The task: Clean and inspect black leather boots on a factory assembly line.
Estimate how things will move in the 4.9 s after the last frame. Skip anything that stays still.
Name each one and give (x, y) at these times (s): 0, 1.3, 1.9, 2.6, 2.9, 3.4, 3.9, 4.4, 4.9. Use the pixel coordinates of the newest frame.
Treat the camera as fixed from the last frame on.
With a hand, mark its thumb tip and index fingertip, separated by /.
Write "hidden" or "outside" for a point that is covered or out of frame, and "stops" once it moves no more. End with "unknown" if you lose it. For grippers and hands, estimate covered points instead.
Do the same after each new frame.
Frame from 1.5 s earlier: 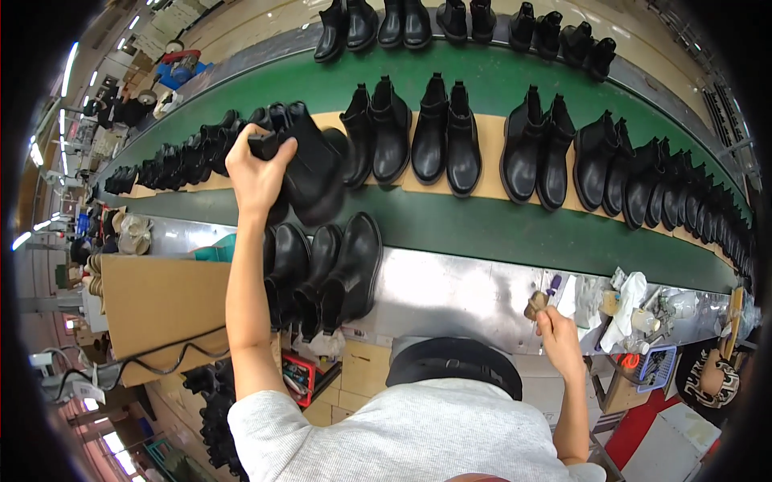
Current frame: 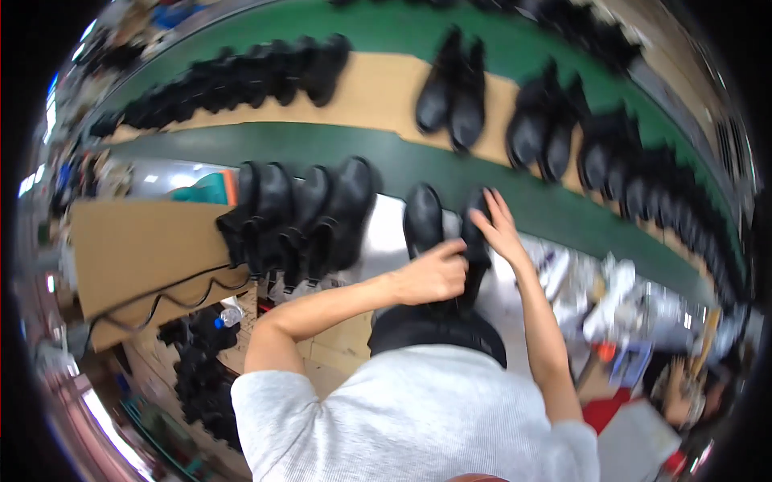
black leather ankle boot: (422, 225) (437, 229) (431, 231) (460, 173) (458, 184) (437, 217) (428, 209) (406, 241) (420, 224)
black leather ankle boot: (475, 241) (488, 233) (510, 246) (509, 189) (506, 199) (481, 239) (475, 236) (531, 277) (480, 242)
left hand: (452, 284)/(454, 280) (433, 226)/(458, 220) (426, 229)/(445, 223) (428, 201)/(450, 196) (424, 206)/(448, 205) (418, 224)/(410, 216) (437, 196)/(414, 187) (411, 202)/(436, 187) (415, 193)/(398, 196)
right hand: (475, 221)/(491, 192) (518, 236)/(520, 219) (528, 241)/(516, 226) (530, 228)/(512, 223) (523, 233)/(506, 225) (489, 260)/(496, 236) (466, 212)/(502, 200) (539, 223)/(502, 209) (490, 215)/(491, 212)

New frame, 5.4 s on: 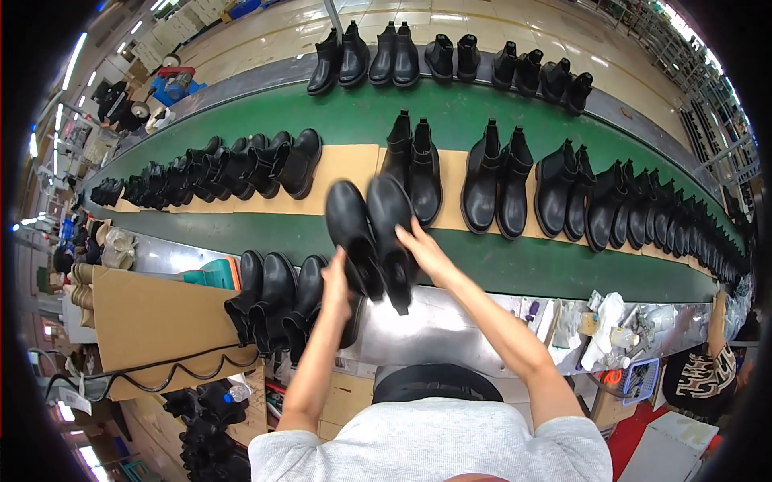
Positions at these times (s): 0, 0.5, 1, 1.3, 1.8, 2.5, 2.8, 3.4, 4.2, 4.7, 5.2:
black leather ankle boot: (352, 235) (322, 159) stops
black leather ankle boot: (393, 239) (363, 143) (352, 159) stops
black leather ankle boot: (425, 172) (425, 172) (443, 172) (423, 281) (446, 316) (436, 277) (415, 311) (442, 308) (442, 257) (422, 310) (412, 310)
black leather ankle boot: (397, 147) (397, 147) (449, 213) (462, 296) (479, 302) (461, 307) (510, 311) (501, 302) (483, 257) (465, 317) (476, 313)
left hand: (336, 248)/(344, 254) (384, 123)/(362, 118) (426, 207)/(428, 205) (439, 334)/(443, 331) (390, 282)/(418, 303) (447, 322)/(457, 308) (440, 317)/(443, 294) (414, 299)/(416, 276) (411, 275)/(432, 277) (433, 294)/(397, 269) (420, 275)/(400, 256)
right hand: (396, 230)/(412, 217) (427, 305)/(426, 299) (516, 289)/(509, 285) (486, 308)/(478, 299) (483, 291)/(464, 298) (511, 296)/(494, 285) (518, 310)/(491, 301) (523, 287)/(521, 270) (505, 275)/(488, 277) (459, 292)/(480, 274) (474, 279)/(483, 261)

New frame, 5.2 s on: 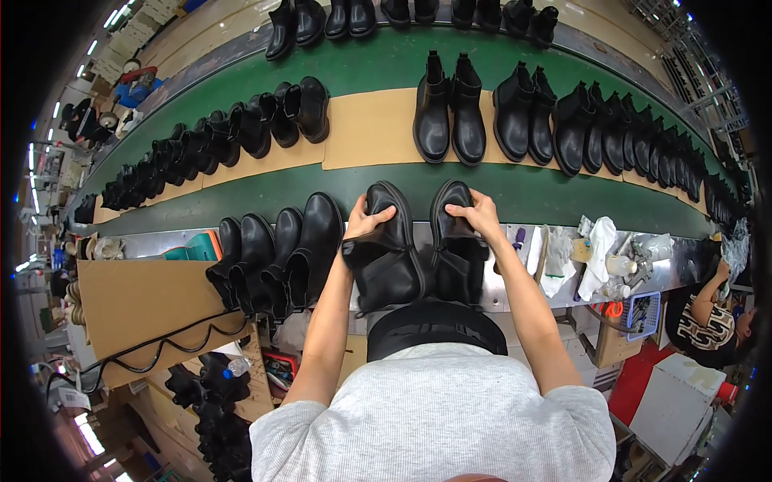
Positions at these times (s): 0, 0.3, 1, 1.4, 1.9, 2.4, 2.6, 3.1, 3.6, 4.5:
black leather ankle boot: (388, 247) (373, 250) (418, 246) (411, 209) (391, 225) (334, 114) stops
black leather ankle boot: (457, 245) (490, 250) (464, 247) (458, 213) (435, 222) (366, 112) stops
black leather ankle boot: (467, 110) (467, 110) (467, 110) (467, 110) (467, 110) (467, 110) (467, 110) (395, 149) (412, 233) (398, 216)
black leather ankle boot: (432, 107) (432, 107) (432, 107) (432, 107) (432, 107) (432, 107) (432, 107) (430, 154) (460, 245) (435, 235)
left hand: (392, 210)/(371, 196) (381, 217)/(406, 199) (390, 236)/(399, 239) (389, 212)/(400, 215) (371, 230)/(388, 225) (316, 131)/(327, 131) (396, 216)/(392, 208) (345, 241)/(348, 234) (410, 218)/(382, 229) (412, 219)/(433, 219)
right hand: (450, 210)/(459, 192) (468, 198)/(448, 193) (474, 236)/(455, 239) (482, 204)/(459, 204) (454, 216)/(447, 214) (401, 145)/(411, 118) (417, 111)/(427, 76) (451, 155)/(451, 149) (487, 227)/(488, 221) (492, 218)/(471, 219)

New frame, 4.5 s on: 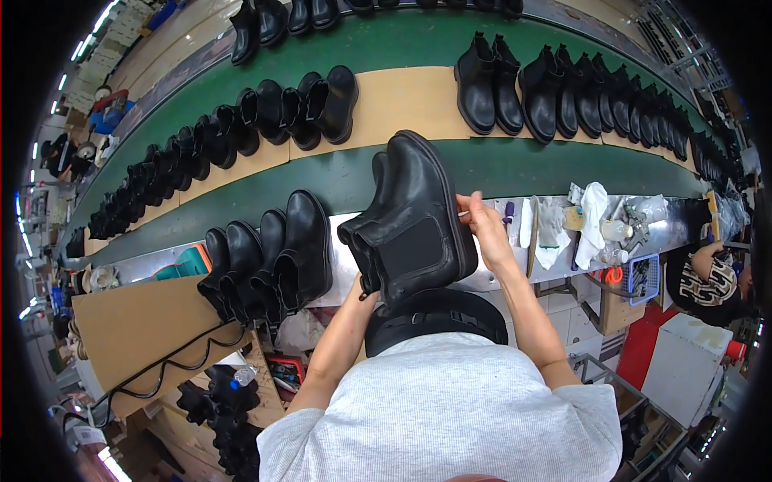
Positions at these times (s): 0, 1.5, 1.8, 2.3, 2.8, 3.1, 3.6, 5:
black leather ankle boot: (376, 205) (386, 159) (381, 151) (391, 158) (395, 172) (417, 204) (430, 208) (415, 282)
black leather ankle boot: (417, 219) (437, 151) (429, 140) (440, 152) (464, 228) stops
white cloth: (591, 224) (591, 224) (591, 224) (591, 224) (591, 224) (594, 218) (596, 220) (591, 280)
left hand: (393, 205)/(413, 203) (357, 181)/(381, 173) (351, 175)/(381, 179) (359, 182)/(390, 189) (360, 191)/(397, 202) (377, 215)/(412, 226) (385, 216)/(418, 222) (382, 250)/(372, 244)
right hand: (474, 194)/(454, 198) (470, 171)/(453, 174) (460, 163)/(448, 175) (469, 177)/(455, 187) (505, 252)/(500, 246) (580, 256)/(592, 245) (600, 253)/(604, 238) (614, 260)/(617, 251)

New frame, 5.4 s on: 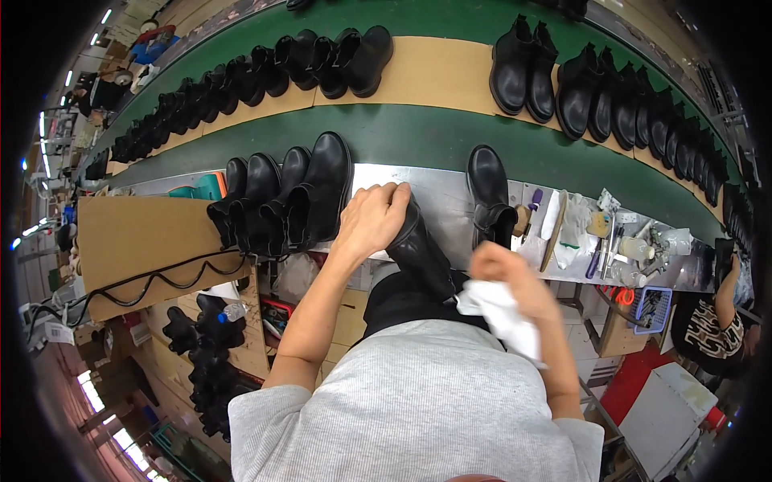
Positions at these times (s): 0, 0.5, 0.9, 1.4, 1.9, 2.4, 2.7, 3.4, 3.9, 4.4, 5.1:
black leather ankle boot: (419, 249) (412, 243) (409, 241) stops
white cloth: (501, 316) (448, 283) (439, 284) (436, 275) (434, 275) (438, 274) (438, 277) (438, 277) (450, 267) (444, 275) (447, 274)
left hand: (405, 187)/(396, 200) (433, 188)/(411, 201) (434, 191)/(410, 203) (438, 192)/(413, 205) (435, 194)/(410, 205) (433, 197)/(408, 208) (433, 198)/(408, 207) (433, 199)/(408, 207) (429, 200)/(405, 207) (424, 200)/(401, 208) (417, 199)/(397, 209)
right hand: (483, 292)/(482, 271) (435, 247)/(441, 243) (431, 253)/(437, 250) (434, 254)/(441, 249) (433, 249)/(438, 250) (429, 254)/(438, 252) (433, 254)/(439, 253) (432, 251)/(436, 254) (442, 238)/(446, 245) (429, 246)/(436, 249) (431, 242)/(433, 247)

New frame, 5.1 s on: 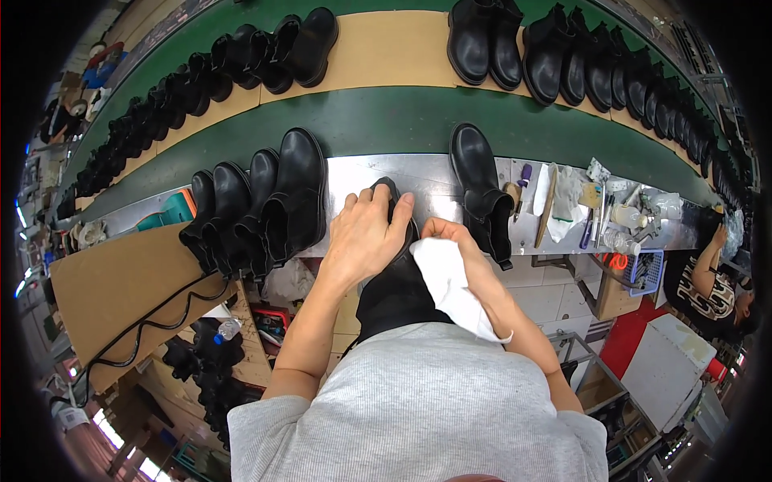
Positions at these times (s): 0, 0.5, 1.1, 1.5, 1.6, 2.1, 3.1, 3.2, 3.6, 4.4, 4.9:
black leather ankle boot: (396, 243) (426, 246) (443, 237) (437, 236) (436, 238) (435, 249) (416, 243) stops
white cloth: (451, 284) (522, 295) (591, 275) (576, 257) (571, 255) (551, 286) (462, 274) (455, 285) (459, 276) (450, 284) (460, 265)
small clear plastic bottle: (621, 241) (621, 241) (616, 244) (626, 263) (622, 253) (624, 240) stops
left hand: (405, 200)/(382, 210) (410, 199)/(390, 201) (436, 186)/(408, 193) (424, 190)/(400, 194) (423, 191)/(399, 196) (432, 196)/(407, 195) (429, 206)/(406, 200) (428, 206)/(406, 201) (426, 206)/(404, 201) (421, 207)/(401, 200) (419, 208)/(399, 200)
right hand: (425, 242)/(428, 247) (517, 274)/(511, 250) (629, 255)/(630, 247) (595, 265)/(612, 261) (598, 256)/(613, 251) (566, 259)/(560, 246) (440, 251)/(445, 255) (435, 253)/(441, 257) (442, 255)/(444, 252) (440, 241)/(439, 253) (444, 248)/(445, 253)

